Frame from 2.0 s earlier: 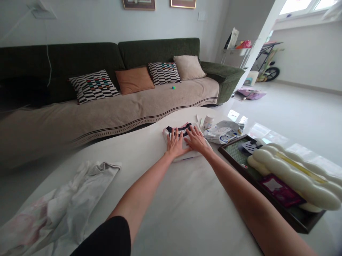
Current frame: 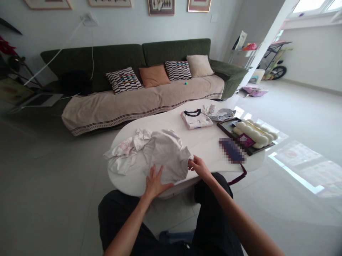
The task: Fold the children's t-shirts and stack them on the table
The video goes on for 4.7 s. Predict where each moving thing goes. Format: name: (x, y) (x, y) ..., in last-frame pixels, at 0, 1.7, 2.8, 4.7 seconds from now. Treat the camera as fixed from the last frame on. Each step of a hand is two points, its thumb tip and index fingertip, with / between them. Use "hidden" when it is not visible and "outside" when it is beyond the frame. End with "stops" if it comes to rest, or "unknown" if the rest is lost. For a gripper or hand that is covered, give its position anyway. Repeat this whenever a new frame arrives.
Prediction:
white t-shirt with blue lettering and bows: (168, 155) hidden (189, 137) (180, 152)
right hand: (189, 160)/(189, 161) (182, 117)/(180, 112) (250, 122)/(250, 115) (188, 125)/(188, 122)

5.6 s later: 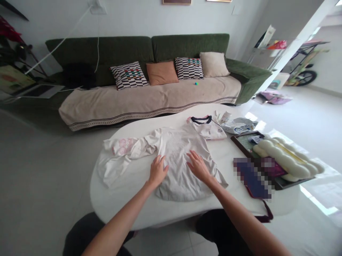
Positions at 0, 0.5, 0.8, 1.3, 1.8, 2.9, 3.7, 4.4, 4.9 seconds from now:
white t-shirt with blue lettering and bows: (181, 161) (184, 163) (187, 165) (190, 166) (188, 167) (199, 168) (197, 169) (198, 164) (194, 168)
left hand: (167, 166)/(167, 157) (167, 189)/(166, 182) (169, 197)/(170, 191) (155, 141)/(155, 139) (150, 138)/(146, 139) (174, 127)/(173, 126) (167, 133)/(167, 134) (173, 136)/(174, 132) (178, 146)/(176, 139)
right hand: (190, 162)/(187, 154) (192, 195)/(193, 181) (190, 196)/(195, 181) (171, 209)/(168, 192) (179, 205)/(170, 198) (201, 204)/(198, 202) unknown

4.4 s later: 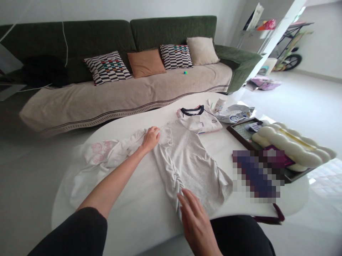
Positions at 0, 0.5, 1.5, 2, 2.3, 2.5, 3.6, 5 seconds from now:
white t-shirt with blue lettering and bows: (190, 166) (185, 171) (186, 177) (181, 176) (179, 175) (179, 175) (178, 174) (177, 181)
left hand: (159, 134)/(160, 129) (167, 145)/(164, 136) (160, 133)/(161, 130) unknown
right hand: (187, 210)/(180, 194) (195, 203)/(194, 183) (222, 197)/(213, 187) (216, 208)/(201, 190) (209, 207)/(200, 190) (210, 210)/(200, 194) (191, 212)/(188, 184) (185, 154)/(183, 153)

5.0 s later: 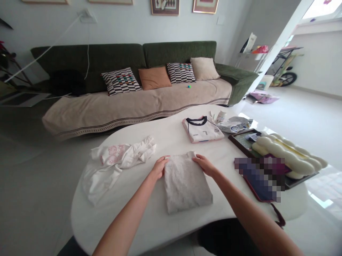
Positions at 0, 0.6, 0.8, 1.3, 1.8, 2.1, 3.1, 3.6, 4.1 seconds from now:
white t-shirt with blue lettering and bows: (186, 182) (185, 182) (185, 182) (180, 182) (189, 207) (186, 206) (187, 181) stops
left hand: (171, 158)/(172, 157) (170, 159)/(167, 152) (183, 172)/(179, 159) (167, 164)/(160, 157) (184, 186)/(192, 187) (140, 161)/(148, 154) (167, 159)/(168, 157) (189, 177)/(179, 162) (180, 167)/(175, 156)
right hand: (192, 158)/(190, 158) (192, 156)/(192, 148) (184, 165)/(185, 155) (183, 171)/(186, 157) unknown

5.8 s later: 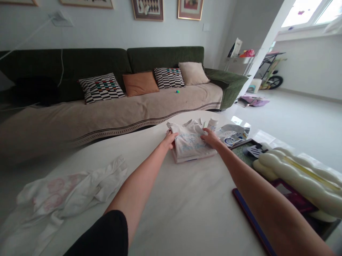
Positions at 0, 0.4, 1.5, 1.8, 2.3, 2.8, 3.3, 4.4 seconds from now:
white t-shirt with pink print: (64, 198) (64, 198) (64, 203) (59, 224) outside outside (156, 200) (130, 248)
right hand: (201, 137)/(201, 130) (201, 138)/(201, 131) (179, 173)/(180, 159) (133, 254)/(126, 230) outside outside (194, 214)/(193, 203) outside

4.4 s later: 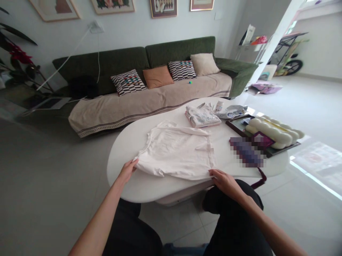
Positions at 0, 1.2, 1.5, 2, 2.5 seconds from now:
right hand: (216, 179)/(210, 176) (211, 151)/(212, 152) (216, 161)/(217, 158) (222, 165)/(219, 161) (202, 165)/(202, 154)

